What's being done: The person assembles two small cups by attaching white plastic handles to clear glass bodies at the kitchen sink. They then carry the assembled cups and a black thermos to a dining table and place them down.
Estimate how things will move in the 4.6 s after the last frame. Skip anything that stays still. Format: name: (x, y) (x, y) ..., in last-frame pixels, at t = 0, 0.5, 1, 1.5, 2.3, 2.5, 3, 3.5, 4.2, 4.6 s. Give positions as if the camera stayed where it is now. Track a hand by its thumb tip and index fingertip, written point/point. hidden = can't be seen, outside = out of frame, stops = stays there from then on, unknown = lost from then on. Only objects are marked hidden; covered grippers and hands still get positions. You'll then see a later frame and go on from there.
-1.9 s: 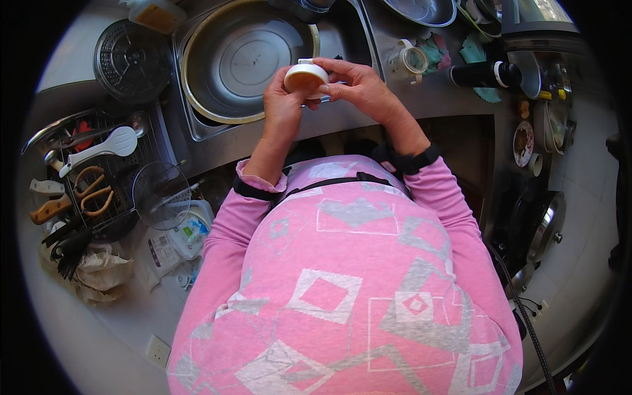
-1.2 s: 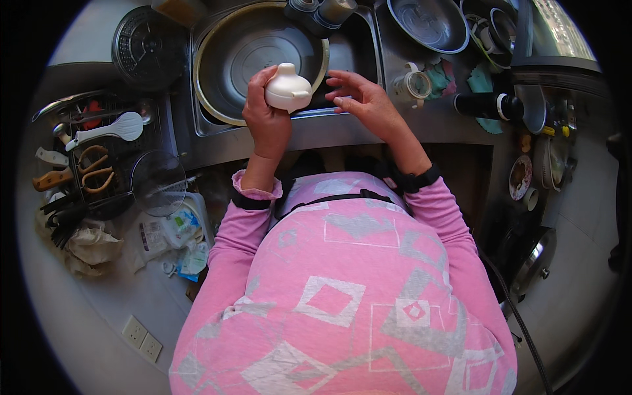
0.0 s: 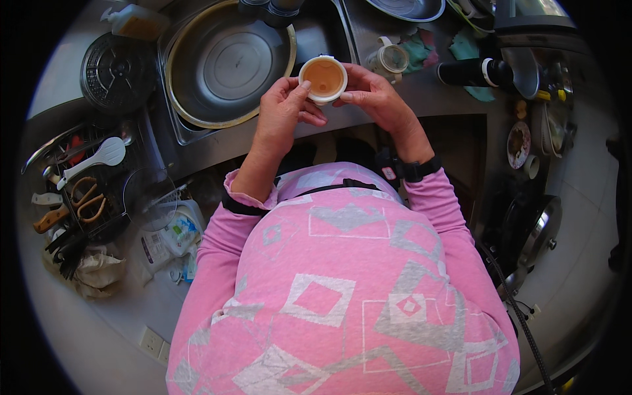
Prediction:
white bottle lid with amber nipple: (323, 78) (336, 77) (329, 89) (326, 92) (323, 93) (321, 92) (324, 92) (328, 88) (413, 56) (393, 56)
left hand: (304, 80)/(310, 84) (328, 87)/(328, 95) (325, 85)/(321, 86) (326, 88)/(321, 88) (316, 96)/(317, 90) (314, 95)/(316, 90) (316, 87)/(318, 86) (319, 91)/(322, 87) (321, 106)/(326, 101) (324, 111)/(327, 106)
right hand: (343, 92)/(330, 67) (361, 76)/(336, 73) (352, 83)/(327, 80) (344, 92)/(322, 83) (326, 86)/(317, 80) (322, 83)/(315, 80) (318, 84)/(317, 78) (332, 80)/(324, 74) (405, 71)/(414, 47) (390, 72)/(386, 49)

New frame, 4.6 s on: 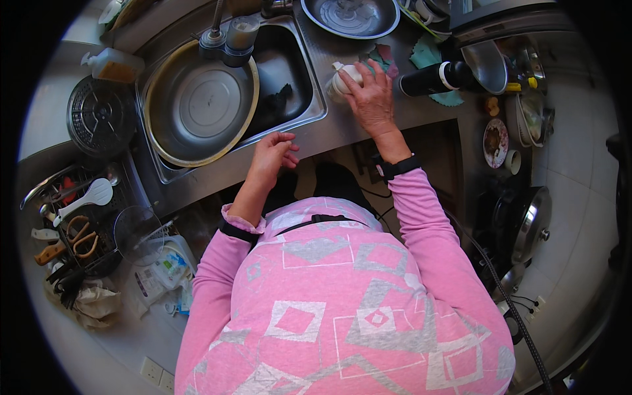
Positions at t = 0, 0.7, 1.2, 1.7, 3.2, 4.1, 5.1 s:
white bottle lid with amber nipple: (349, 78) (359, 76) (335, 75) (305, 97) (354, 70) stops
clear glass cup body: (337, 88) (337, 87) (272, 100) (170, 131) (181, 167) (145, 191) (147, 170)
white plastic two-handle ring: (339, 72) (349, 77) (289, 92) (200, 103) (198, 88) (162, 134) (188, 128)
left hand: (290, 142)/(294, 136) (334, 107)/(327, 82) (258, 103)/(268, 94) (171, 129)/(160, 124) (179, 184)/(200, 159) (149, 196)/(169, 164) (161, 144)/(146, 142)
right hand: (350, 94)/(342, 72) (346, 86)/(372, 59) (328, 79)/(333, 65) (300, 104)/(306, 86) (229, 104)/(225, 98) (210, 100)/(203, 101) (219, 114)/(214, 113)

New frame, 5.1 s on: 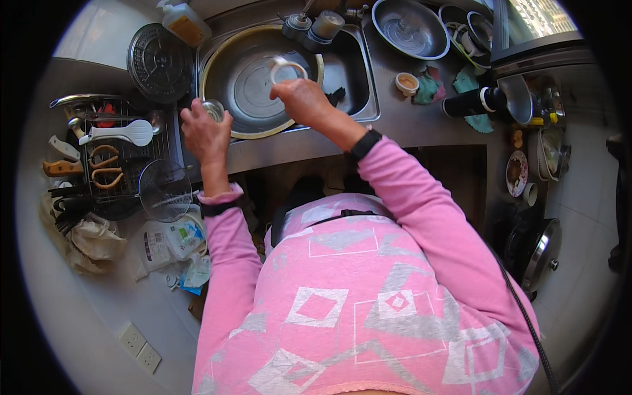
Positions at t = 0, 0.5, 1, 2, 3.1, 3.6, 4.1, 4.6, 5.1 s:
clear glass cup body: (211, 113) (285, 99) (317, 87) (373, 88) (396, 121) (380, 84) (362, 70) (372, 78) (365, 85)
white plastic two-handle ring: (287, 73) (325, 68) (345, 72) (408, 86) (424, 125) (392, 78) (370, 60) (385, 71) (374, 76)
left hand: (224, 101)/(204, 99) (248, 101)/(276, 84) (295, 93)/(315, 66) (366, 125)/(354, 51) (389, 154)/(378, 71) (369, 109)/(367, 56) (324, 60)/(382, 71) (346, 62)/(393, 84) (346, 67)/(375, 88)
right hand: (289, 89)/(282, 88) (326, 85)/(322, 63) (343, 99)/(349, 83) (424, 120)/(411, 43) (414, 173)/(414, 76) (391, 110)/(394, 49) (426, 43)/(385, 27) (404, 65)/(384, 38) (389, 65)/(376, 55)

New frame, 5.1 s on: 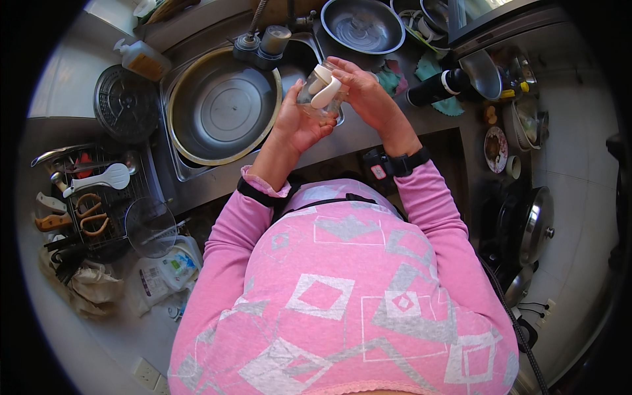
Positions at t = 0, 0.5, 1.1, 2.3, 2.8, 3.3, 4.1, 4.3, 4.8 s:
white bottle lid with amber nipple: (370, 77) (370, 77) (365, 79) hidden (439, 96) (449, 98) (479, 142) (485, 187) (453, 316)
clear glass cup body: (320, 94) (303, 101) (281, 164) (227, 163) (292, 157) (344, 186) (361, 147) (376, 140) (407, 237)
white plastic two-handle ring: (327, 83) (304, 100) (281, 164) (227, 163) (292, 157) (344, 186) (361, 147) (376, 140) (407, 237)
black thermos with white band: (437, 88) (437, 88) (437, 88) (437, 88) (448, 81) (447, 79) (465, 107) (477, 143) (466, 283)
left hand: (298, 79)/(331, 94) (273, 96)/(310, 87) (250, 146)/(289, 135) (211, 145)/(251, 132) (273, 131)/(309, 135) (322, 160)/(350, 164) (347, 124)/(377, 130) (363, 113)/(392, 122) (418, 209)/(425, 225)
right hand: (338, 69)/(327, 60) (336, 90)/(335, 58) (366, 84)/(365, 94) (288, 108)/(292, 97) (432, 100)/(439, 91) (439, 93)/(434, 84) (466, 130)/(471, 123) (480, 181)/(487, 175) (445, 310)/(454, 308)

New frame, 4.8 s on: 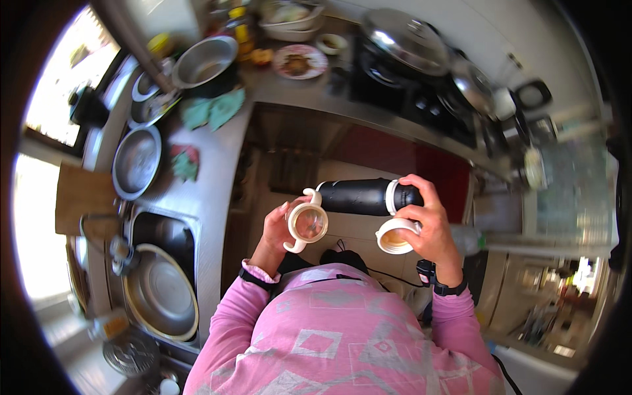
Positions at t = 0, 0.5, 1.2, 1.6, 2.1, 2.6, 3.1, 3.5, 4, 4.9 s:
white bottle lid with amber nipple: (398, 236) (456, 254) (487, 270) (499, 276) (518, 284) (529, 291) (541, 282) (548, 279) (555, 279) (569, 262)
clear glass cup body: (307, 223) (392, 211) (453, 213) (476, 226) (502, 247) (519, 261) (531, 260) (542, 261) (547, 261) (562, 246)
white plastic two-handle ring: (307, 223) (392, 211) (453, 213) (476, 226) (502, 247) (519, 261) (531, 260) (542, 261) (547, 261) (562, 246)
black thermos with white band: (369, 197) (443, 222) (483, 250) (493, 260) (513, 273) (525, 283) (537, 274) (545, 272) (552, 273) (567, 256)
left hand: (283, 201)/(308, 196) (393, 188)/(404, 199) (465, 195)/(460, 212) (484, 213)/(479, 228) (509, 237)/(502, 250) (523, 253)/(518, 264) (535, 253)/(531, 261) (545, 255)/(541, 262) (550, 254)/(547, 260) (564, 241)/(562, 246)
right hand: (400, 228)/(403, 219) (457, 250)/(462, 247) (487, 270)/(491, 270) (499, 274)/(502, 274) (519, 283)/(519, 284) (530, 290)/(530, 292) (541, 281)/(541, 282) (549, 278)/(549, 279) (555, 278)/(555, 278) (568, 261)/(570, 260)

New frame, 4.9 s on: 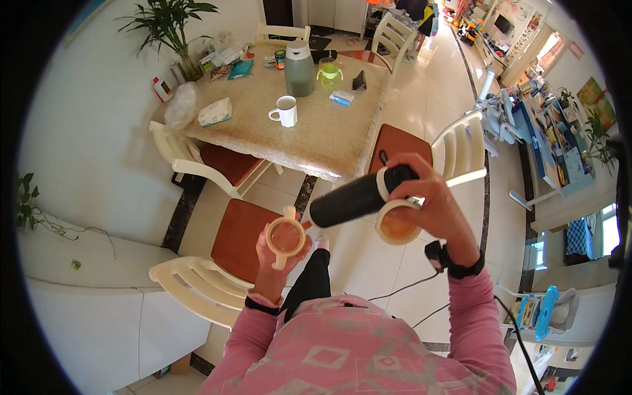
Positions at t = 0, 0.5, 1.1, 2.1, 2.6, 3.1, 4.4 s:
white bottle lid with amber nipple: (399, 222) (403, 57) (338, 7) (263, 41) (265, 40) (269, 24) (344, 118)
clear glass cup body: (285, 237) (305, 157) (284, 161) (260, 157) (263, 159) (265, 152) (314, 117)
white plastic two-handle ring: (285, 237) (305, 157) (284, 161) (260, 157) (263, 159) (265, 152) (314, 117)
black thermos with white band: (361, 197) (375, 41) (326, 16) (259, 50) (261, 52) (256, 37) hidden
left hand: (261, 226)/(296, 217) (282, 148)/(313, 143) (267, 164)/(284, 150) (242, 158)/(261, 149) (245, 161)/(263, 151) (245, 153)/(263, 141) (292, 116)/(313, 108)
right hand: (397, 214)/(395, 201) (396, 45)/(398, 38) (336, 3)/outside (260, 39)/(259, 35) (262, 39)/(259, 37) (264, 22)/(264, 19) (343, 108)/(338, 112)

